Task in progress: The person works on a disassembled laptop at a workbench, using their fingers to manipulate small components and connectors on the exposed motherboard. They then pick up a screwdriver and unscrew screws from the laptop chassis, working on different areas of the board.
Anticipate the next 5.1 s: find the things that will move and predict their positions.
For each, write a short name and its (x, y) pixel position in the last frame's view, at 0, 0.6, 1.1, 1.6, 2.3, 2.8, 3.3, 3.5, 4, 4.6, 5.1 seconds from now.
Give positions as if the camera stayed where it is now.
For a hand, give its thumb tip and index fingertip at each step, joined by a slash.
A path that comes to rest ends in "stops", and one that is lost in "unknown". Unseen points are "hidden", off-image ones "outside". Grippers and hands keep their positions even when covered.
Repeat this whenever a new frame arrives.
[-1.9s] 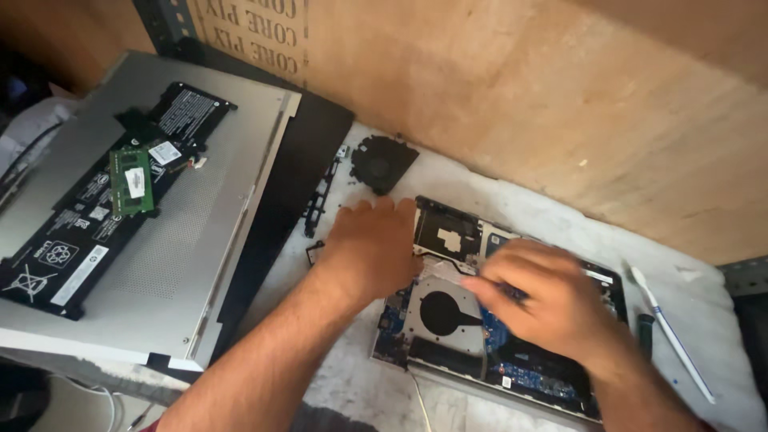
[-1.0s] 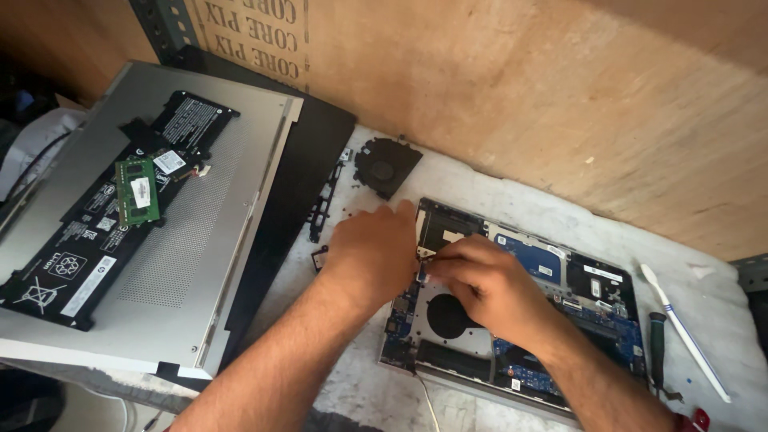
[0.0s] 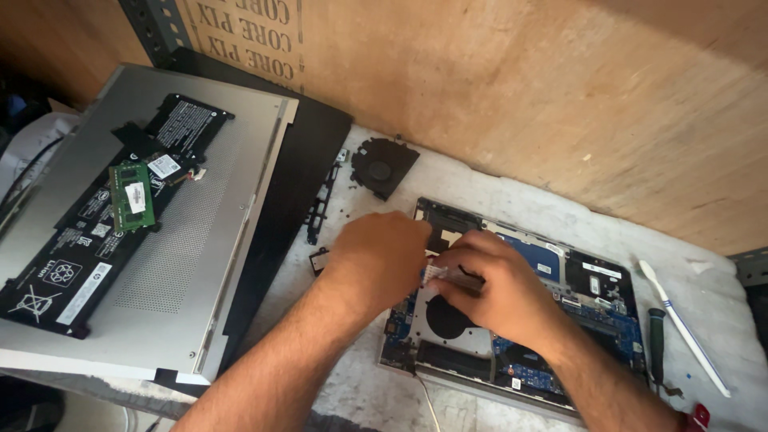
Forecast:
thin black cable with white connector: (466, 272) (465, 263) (458, 256) (426, 248) (434, 238) (435, 240) (433, 247) (434, 247) (458, 252) (444, 244) (432, 245)
left hand: (419, 260)/(414, 248) (422, 263)/(409, 249) (406, 260)/(397, 252) (398, 277)/(403, 268) (389, 292)/(399, 270) (403, 278)/(404, 268) (403, 272)/(400, 262) (413, 272)/(401, 266) (415, 275)/(405, 266) (389, 244)/(404, 238) (399, 247)/(410, 247)
right hand: (437, 288)/(436, 267) (438, 270)/(439, 259) (429, 265)/(430, 258) (431, 293)/(434, 279) (441, 298)/(443, 279) (431, 287)/(434, 277) (427, 282)/(430, 274) (430, 282)/(436, 273) (442, 281)/(438, 271) (440, 265)/(435, 253) (440, 262)/(441, 254)

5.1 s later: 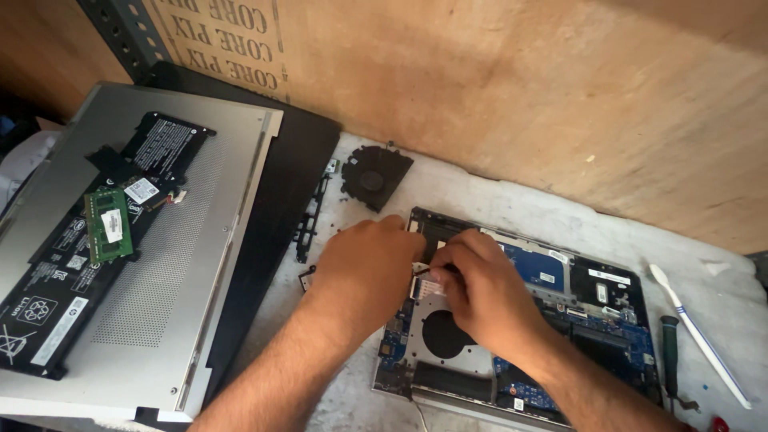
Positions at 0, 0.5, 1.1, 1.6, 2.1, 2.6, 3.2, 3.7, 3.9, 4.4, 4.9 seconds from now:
thin black cable with white connector: (426, 270) (425, 261) (443, 265) (441, 262) stops
left hand: (398, 262)/(408, 261) (392, 265)/(402, 266) (412, 259)/(405, 256) (409, 246)/(404, 255) (404, 265)/(400, 256) (407, 259)/(401, 253) (405, 252)/(400, 248) (407, 256)/(399, 252) (407, 256)/(399, 251) (405, 255)/(397, 248) (408, 254)/(398, 244)
right hand: (439, 275)/(440, 267) (437, 268)/(434, 256) (430, 273)/(427, 255) (429, 270)/(430, 255) (431, 263)/(434, 251) (433, 262)/(433, 250) (425, 272)/(422, 258) stops

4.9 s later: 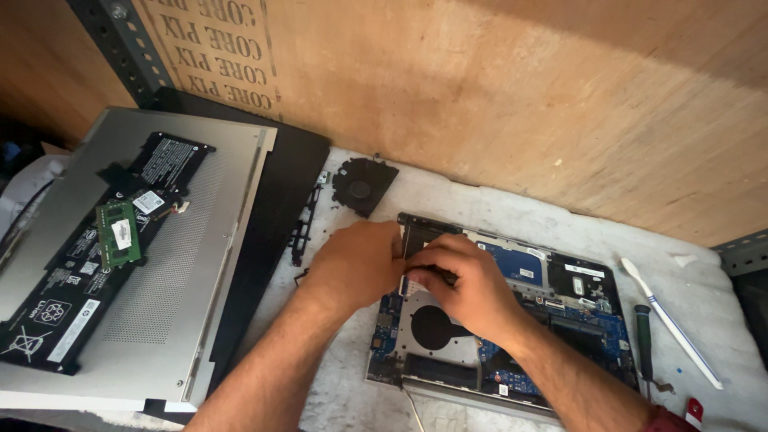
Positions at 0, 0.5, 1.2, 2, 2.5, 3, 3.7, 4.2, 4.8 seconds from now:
left hand: (402, 263)/(392, 254) (399, 265)/(395, 258) (391, 260)/(393, 252) (390, 261)/(392, 252) (390, 259)/(395, 253) (388, 264)/(394, 256) (386, 259)/(385, 248) (388, 271)/(395, 269) (391, 268)/(391, 257)

